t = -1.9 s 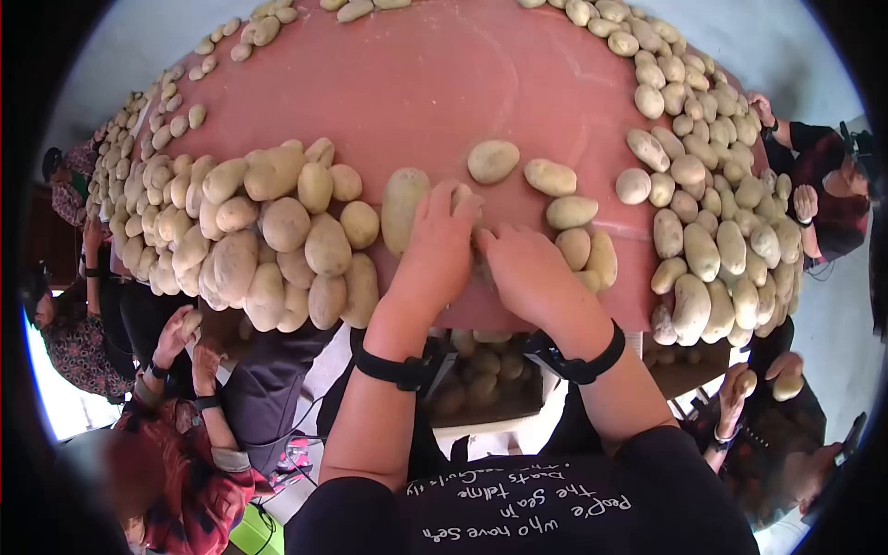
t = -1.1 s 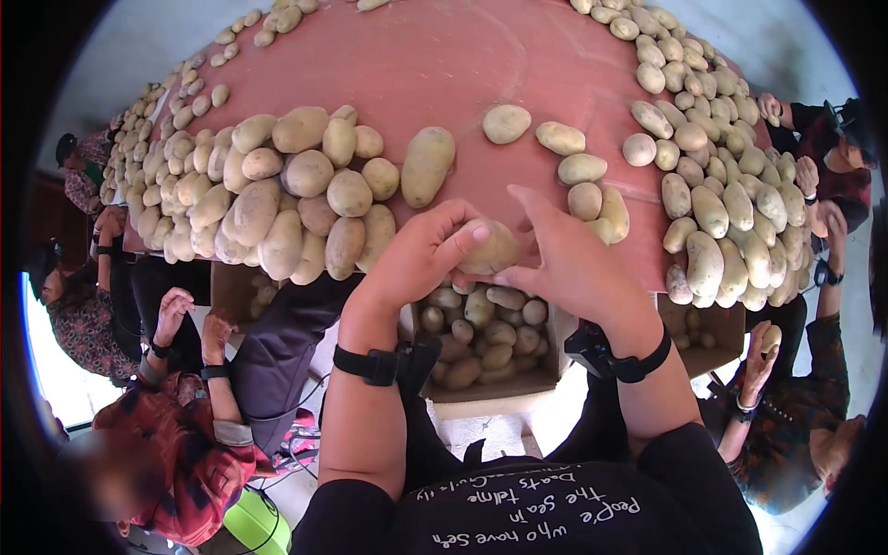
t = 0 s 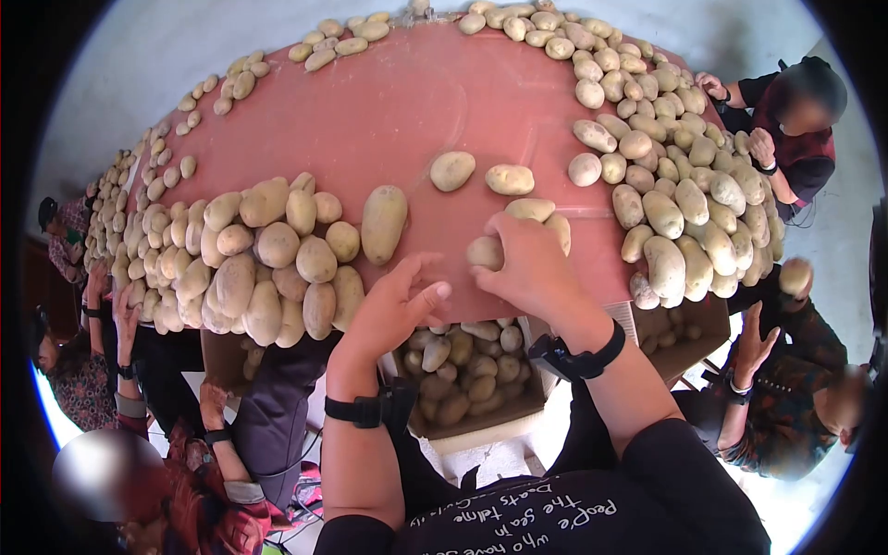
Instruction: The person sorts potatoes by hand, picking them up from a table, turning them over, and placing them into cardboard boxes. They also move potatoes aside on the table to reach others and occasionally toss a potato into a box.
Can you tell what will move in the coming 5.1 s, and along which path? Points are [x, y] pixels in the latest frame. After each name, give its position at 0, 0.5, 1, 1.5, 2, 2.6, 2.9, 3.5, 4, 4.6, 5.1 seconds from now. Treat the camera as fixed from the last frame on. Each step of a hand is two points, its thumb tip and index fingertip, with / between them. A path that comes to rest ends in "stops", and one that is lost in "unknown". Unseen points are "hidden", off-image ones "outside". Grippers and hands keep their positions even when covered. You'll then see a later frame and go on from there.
large long potato: [383, 223] [383, 223] [383, 223] [383, 223] [383, 223] [383, 223] [383, 223] [383, 223] [388, 214] [398, 211] [416, 247]
pale rounded potato: [452, 171] [452, 171] [452, 171] [452, 171] [452, 171] [452, 171] [452, 171] [452, 171] [452, 171] [452, 171] [459, 235]
yellow oval potato: [509, 179] [509, 179] [509, 179] [509, 179] [509, 179] [509, 179] [509, 179] [509, 179] [486, 210] [452, 219] [476, 273]
small round brown potato: [486, 254] [446, 345] hidden hidden hidden hidden hidden hidden hidden hidden hidden
oblong yellow potato: [558, 232] [558, 232] [558, 232] [551, 236] [525, 360] hidden hidden hidden hidden hidden hidden
small pale potato: hidden [501, 265] [482, 275] [460, 354] [444, 398] [436, 400] hidden hidden hidden hidden hidden
left hand: [445, 289]/[445, 266] [452, 375]/[469, 333] [466, 335]/[460, 317] [473, 374]/[475, 351] [443, 416]/[444, 394] [430, 404]/[440, 381] [433, 387]/[432, 358] [422, 297]/[424, 268] [417, 243]/[394, 192] [417, 244]/[406, 202] [415, 285]/[412, 233]
right hand: [478, 273]/[491, 236] [522, 288]/[511, 248] [485, 299]/[499, 269] [539, 255]/[560, 225] [531, 374]/[529, 363] [531, 236]/[525, 212] [535, 246]/[527, 217] [512, 227]/[513, 196] [496, 225]/[488, 201] [444, 238]/[429, 195] [484, 282]/[459, 252]

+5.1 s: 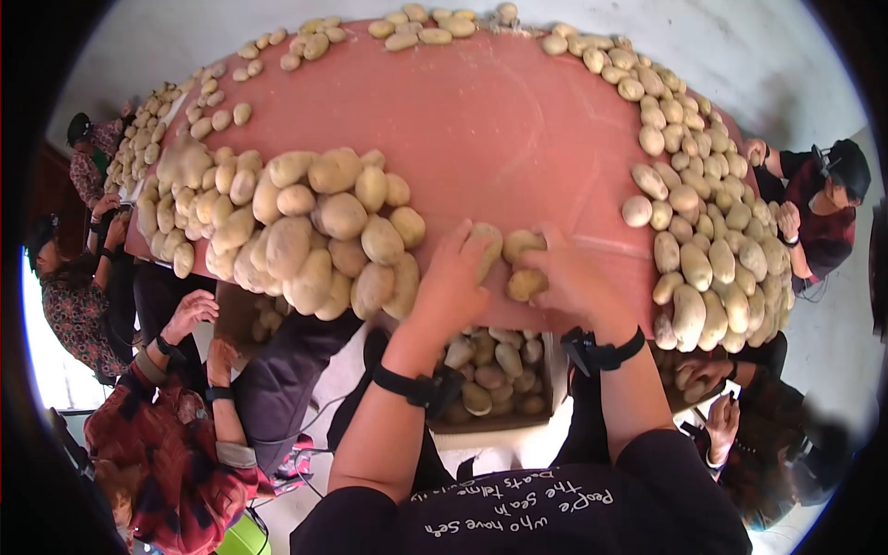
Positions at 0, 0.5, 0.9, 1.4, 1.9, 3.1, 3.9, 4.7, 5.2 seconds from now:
large long potato: [481, 250] [474, 272] [475, 304] [458, 372] [444, 398] stops
yellow oval potato: [526, 284] [478, 406] hidden hidden hidden hidden hidden hidden hidden
left hand: [476, 285]/[485, 236] [473, 307]/[477, 258] [460, 319]/[472, 298] [459, 347]/[452, 336] [448, 352]/[443, 328] [472, 443]/[480, 425] [387, 494]/[421, 468] [428, 372]/[422, 361] [419, 370]/[421, 358]
right hand: [538, 295]/[523, 263] [507, 413]/[499, 391] [494, 376]/[501, 342] [461, 396]/[469, 385] [521, 271]/[508, 252] [520, 436]/[510, 418] [439, 482]/[432, 458] [546, 364]/[551, 359] [545, 369]/[545, 366]

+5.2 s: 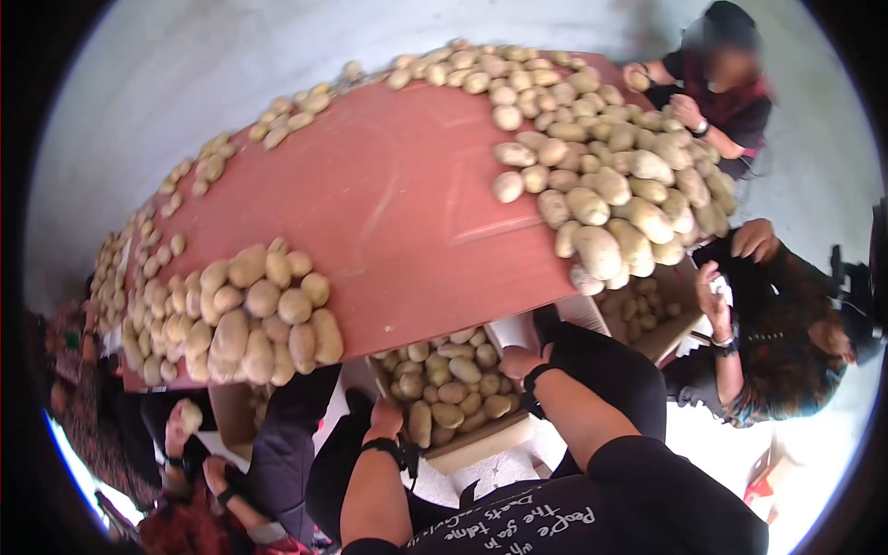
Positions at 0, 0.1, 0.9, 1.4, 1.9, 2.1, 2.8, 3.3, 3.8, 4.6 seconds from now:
round pale potato: [508, 186] [508, 186] [508, 186] [501, 188] [473, 225] [464, 261] hidden hidden hidden hidden
pale elongated potato: [515, 154] [515, 154] [515, 154] [515, 154] [515, 154] [515, 154] [515, 154] [504, 150] [489, 160] [435, 413]
left hand: [397, 409]/[396, 398] [398, 409]/[397, 396] [314, 475]/[349, 434] [286, 501]/[320, 444] [282, 497]/[325, 447] [285, 498]/[325, 446] [287, 506]/[330, 457] [293, 500]/[335, 446] [299, 489]/[344, 441] [297, 514]/[342, 460]
right hand: [504, 364]/[506, 363] [508, 369]/[510, 370] [484, 233]/[480, 222] [517, 195]/[518, 179] [476, 238]/[484, 214] [472, 286]/[474, 252] [444, 401]/[447, 382] [503, 157]/[520, 132] [484, 175]/[502, 156] [440, 443]/[435, 405]

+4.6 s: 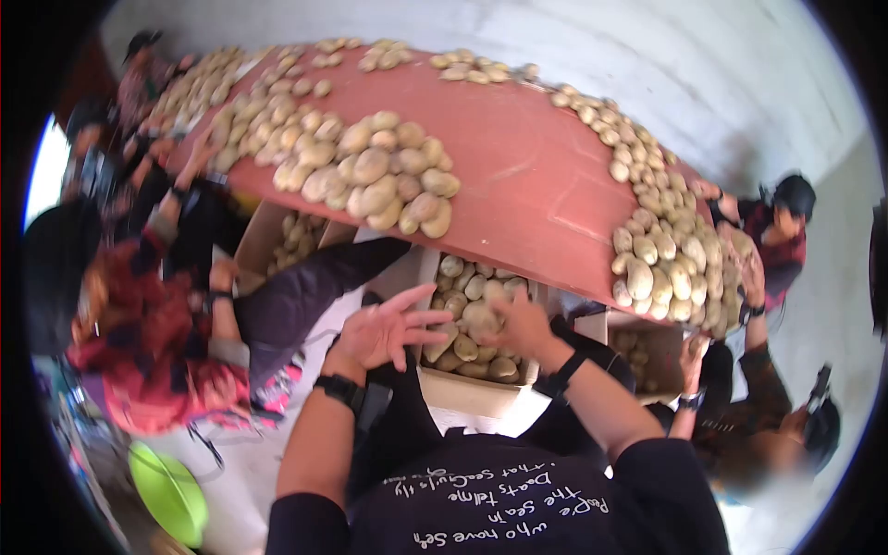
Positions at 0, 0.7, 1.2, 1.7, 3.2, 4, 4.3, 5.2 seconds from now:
left hand: [371, 303]/[433, 288] [363, 304]/[428, 286] [384, 304]/[438, 283] [404, 299]/[457, 283] [324, 329]/[388, 278] [518, 308]/[523, 319] [513, 313]/[509, 321] [454, 282]/[456, 267]
right hand: [482, 338]/[492, 310] [485, 359]/[500, 354] unknown

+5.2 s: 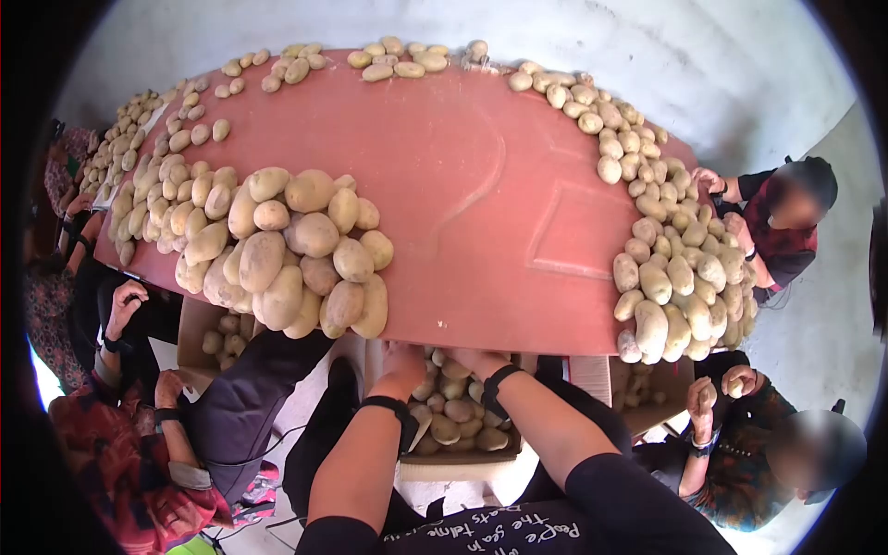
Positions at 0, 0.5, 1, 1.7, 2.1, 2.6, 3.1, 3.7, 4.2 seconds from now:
oval potato with dark blemishes: hidden [443, 378] [495, 346] [485, 322] [483, 319] [452, 315] stops
tan oval potato: hidden hidden [529, 319] [516, 301] [514, 299] [484, 302] [490, 311] [487, 319] [487, 319]
large yellow pear-shaped potato: hidden hidden hidden [434, 390] [428, 305] [408, 299] [408, 295] [411, 303] [411, 303]
left hand: [416, 355]/[415, 332] [420, 341]/[425, 323] [418, 356]/[424, 330] [427, 404]/[429, 381] [434, 357]/[433, 321] [421, 349]/[417, 312] [464, 348]/[466, 318] [464, 347]/[466, 302] [398, 338]/[353, 294]
right hand: [437, 330]/[444, 331] [441, 391]/[453, 364] [488, 378]/[511, 325] [496, 342]/[507, 304] [493, 341]/[505, 305] [468, 335]/[477, 302] [494, 329]/[502, 296] [504, 331]/[513, 307] [425, 429]/[417, 424]

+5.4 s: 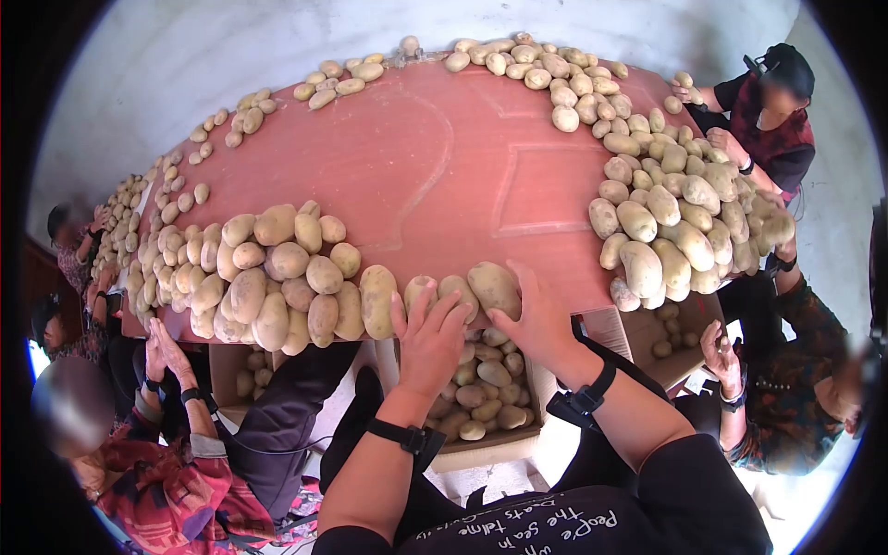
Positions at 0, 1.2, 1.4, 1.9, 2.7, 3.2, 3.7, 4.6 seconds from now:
plump yellow potato: hidden hidden hidden [461, 372] [538, 287] stops
medium tan potato: hidden hidden hidden hidden hidden hidden [427, 380] [575, 285]
left hand: [462, 330]/[466, 308] [374, 328]/[372, 307] [367, 333]/[364, 313] [359, 346]/[351, 325] [370, 349]/[366, 329] [369, 343]/[362, 323] [350, 340]/[342, 319] [362, 345]/[357, 322]
right hand: [494, 313]/[514, 271] [464, 352]/[463, 344] [462, 381]/[460, 380] [468, 381]/[470, 357] [535, 305]/[564, 274] [547, 304]/[567, 289] [441, 395]/[434, 374] [573, 302]/[597, 291]

